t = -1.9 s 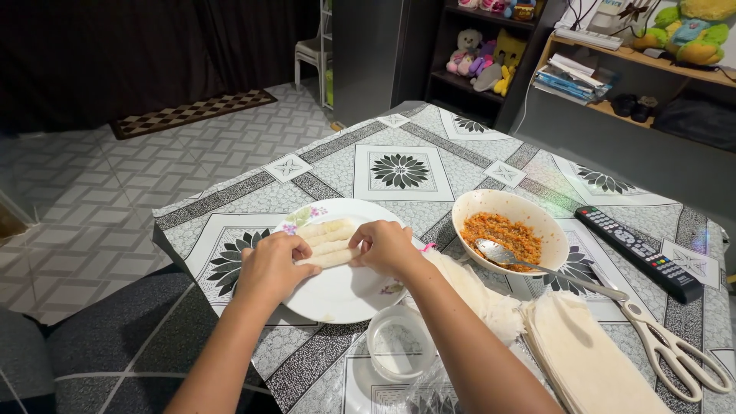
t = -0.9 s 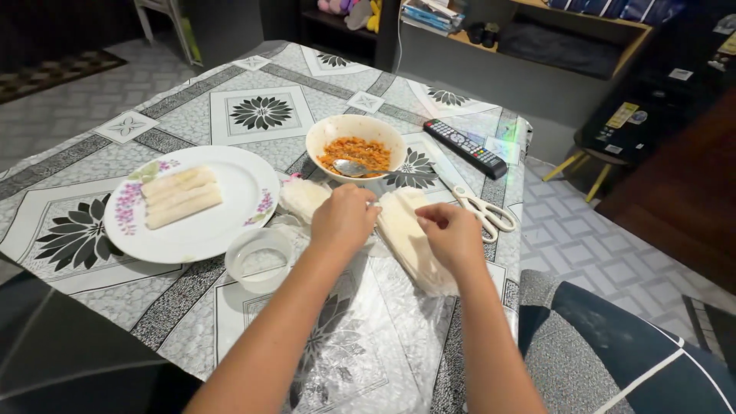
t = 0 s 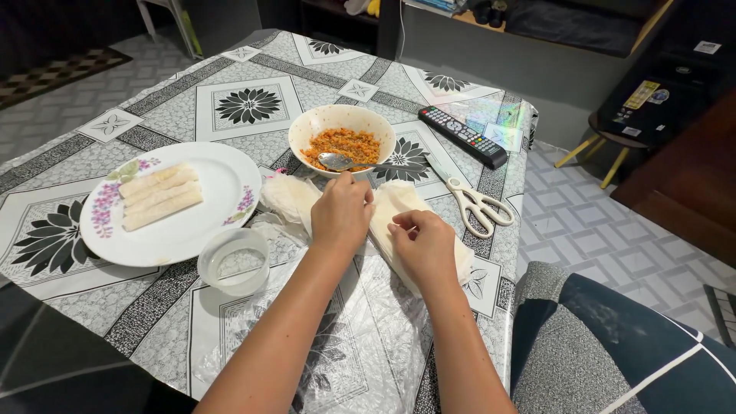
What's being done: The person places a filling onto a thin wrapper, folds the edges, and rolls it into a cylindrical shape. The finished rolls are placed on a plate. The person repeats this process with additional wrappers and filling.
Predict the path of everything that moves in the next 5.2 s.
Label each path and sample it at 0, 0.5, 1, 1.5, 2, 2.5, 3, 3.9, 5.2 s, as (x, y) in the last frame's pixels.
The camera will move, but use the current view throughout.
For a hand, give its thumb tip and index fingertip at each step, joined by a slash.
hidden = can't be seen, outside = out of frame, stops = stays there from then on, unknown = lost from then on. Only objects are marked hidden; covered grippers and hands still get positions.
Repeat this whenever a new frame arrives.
thin rectangular wrapper sheet: (401, 219) (397, 223) (358, 246) (329, 307) (334, 335) (339, 324) stops
curved wrapper strip: hidden hidden hidden hidden hidden hidden hidden (254, 160) (340, 165)
left hand: (370, 206)/(367, 202) (374, 197)/(371, 195) (339, 193)/(345, 181) (282, 368)/(298, 357) (301, 339)/(302, 323) (307, 224)/(318, 198) (299, 197)/(298, 188) (230, 142)/(238, 147) (303, 202)/(304, 197)
right hand: (392, 227)/(397, 221) (401, 218)/(411, 177) (381, 197)/(384, 186) (346, 374)/(335, 359) (347, 337)/(343, 308) (326, 227)/(343, 199) (357, 163)/(360, 165) (315, 182)/(306, 164) (340, 165)/(342, 155)

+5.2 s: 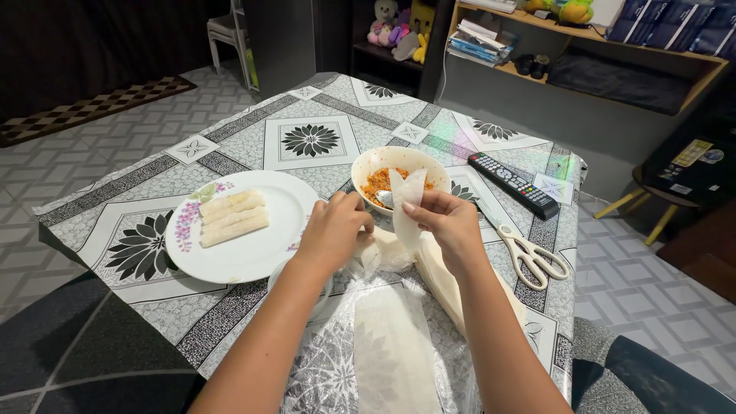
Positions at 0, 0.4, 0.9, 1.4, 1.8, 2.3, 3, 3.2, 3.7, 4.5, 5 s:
curved wrapper strip: (406, 207) (446, 207) (467, 242) (509, 271) (420, 242) (263, 257) (272, 326) (267, 331) hidden hidden (259, 315)
curved wrapper strip: hidden hidden hidden hidden hidden hidden hidden hidden (355, 241) (367, 209) (393, 346)
left hand: (367, 238)/(367, 233) (379, 205)/(375, 199) (476, 244)/(467, 214) (521, 277)/(505, 246) (423, 248)/(425, 232) (248, 254)/(262, 232) (249, 326)/(249, 312) (245, 313)/(244, 305) (336, 236)/(343, 227) (356, 217)/(357, 211) (378, 348)/(374, 339)
right hand: (407, 208)/(407, 198) (445, 204)/(437, 200) (484, 239)/(489, 231) (530, 249)/(542, 238) (434, 231)/(443, 219) (343, 242)/(347, 230) (338, 256)/(343, 245) (372, 253)/(371, 235) (367, 242)/(373, 240) (380, 221)/(385, 210) (414, 347)/(417, 348)

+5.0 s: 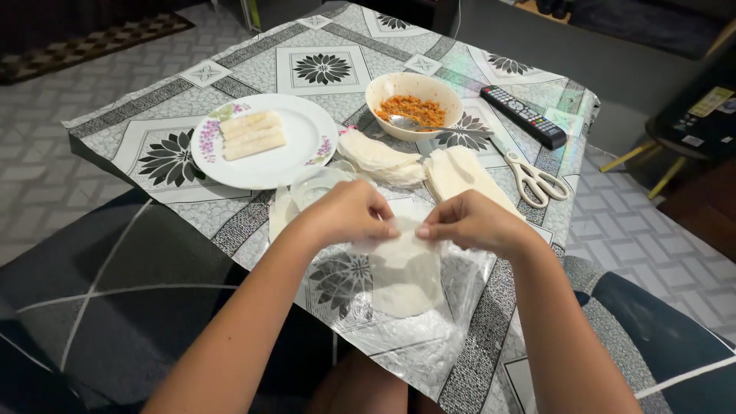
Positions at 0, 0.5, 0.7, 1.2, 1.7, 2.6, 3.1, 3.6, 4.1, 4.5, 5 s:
curved wrapper strip: (403, 239) (405, 288) (403, 286) (414, 282) stops
metal spoon: (425, 127) (425, 127) (425, 127) (425, 127) (425, 127) (423, 104) (433, 109) (434, 111) (427, 116) stops
left hand: (391, 234)/(387, 229) (392, 283)/(386, 266) (391, 280)/(384, 263) (383, 245)/(372, 231) (392, 150)/(385, 132) (384, 112)/(389, 106) (380, 114)/(375, 97) (376, 111)/(376, 111) (382, 113)/(378, 110) (379, 107)/(375, 104) (379, 104)/(372, 103)
right hand: (423, 235)/(425, 239) (421, 285)/(430, 269) (420, 286)/(429, 268) (423, 233)/(436, 221) (471, 119)/(465, 122) (447, 95)/(438, 94) (469, 94)/(455, 99) (470, 94)/(456, 100) (473, 106)/(457, 109) stops

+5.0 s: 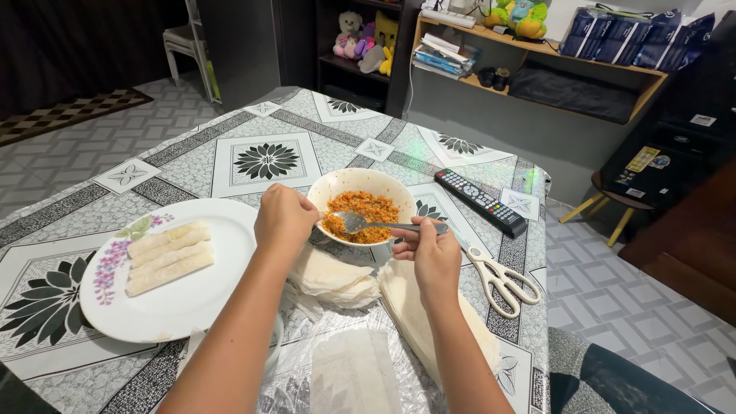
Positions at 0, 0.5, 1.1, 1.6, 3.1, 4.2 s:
metal spoon: (382, 225) (375, 225) (380, 227) (395, 266) outside outside
portion of orange filling: hidden hidden (332, 221) (341, 271) outside outside
left hand: (322, 217)/(314, 216) (312, 215)/(310, 218) (317, 208)/(318, 208) (308, 250)/(306, 240) outside outside
right hand: (429, 220)/(412, 221) (417, 223)/(402, 222) (431, 226)/(414, 227) (469, 263)/(447, 266) outside outside

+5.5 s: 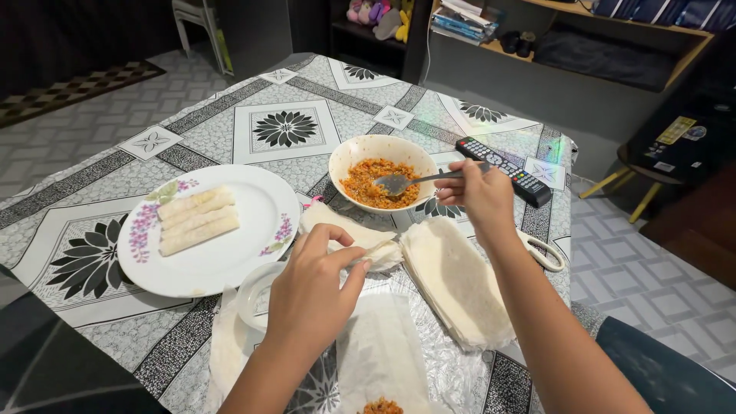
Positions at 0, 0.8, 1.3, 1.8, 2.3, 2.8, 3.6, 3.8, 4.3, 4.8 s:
metal spoon: (423, 179) (402, 181) (402, 174) (395, 181) (403, 185) (457, 302) outside outside outside outside
portion of orange filling: (382, 407) (382, 407) (382, 407) (382, 407) (382, 407) (382, 407) outside outside outside outside
left hand: (363, 266)/(366, 254) (355, 279)/(355, 267) (351, 283)/(353, 265) (351, 286)/(351, 267) (350, 290)/(350, 271) (348, 345)/(347, 321) outside/(375, 413) outside outside/(375, 413) outside
right hand: (468, 160)/(451, 170) (438, 159)/(425, 168) (432, 160)/(420, 166) (433, 167)/(418, 174) (459, 176)/(439, 181) (540, 264)/(510, 270) outside outside outside outside

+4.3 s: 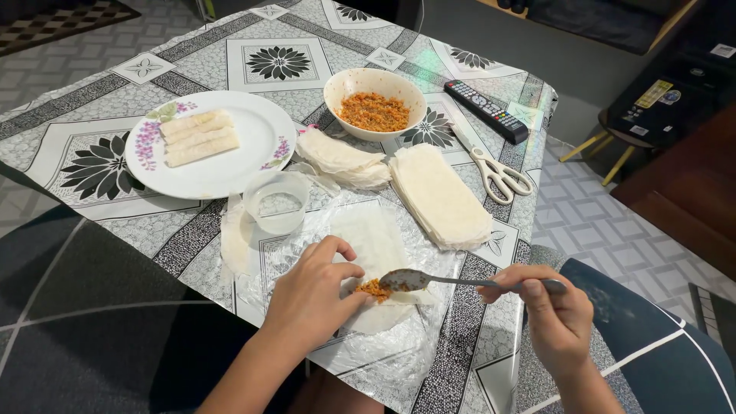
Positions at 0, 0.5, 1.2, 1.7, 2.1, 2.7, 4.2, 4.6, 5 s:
curved wrapper strip: (391, 296) (391, 296) (391, 296) (391, 296) (375, 290) (373, 293) (373, 297) hidden hidden
metal spoon: (449, 281) (460, 274) (467, 157) (394, 123) stops
left hand: (367, 303)/(362, 280) (378, 299)/(373, 284) (356, 266)/(356, 258) (334, 284)/(325, 270) (338, 304)/(310, 299) (342, 301)/(320, 293) (354, 343)/(349, 312) (356, 285)/(347, 280) (352, 284)/(366, 264)
right hand: (532, 282)/(504, 278) (540, 278)/(512, 273) (553, 164)/(534, 161) (451, 139)/(461, 141) (409, 295)/(428, 283) (407, 285)/(422, 287) (399, 316)/(399, 304) (393, 282)/(402, 285) (391, 275)/(404, 278)

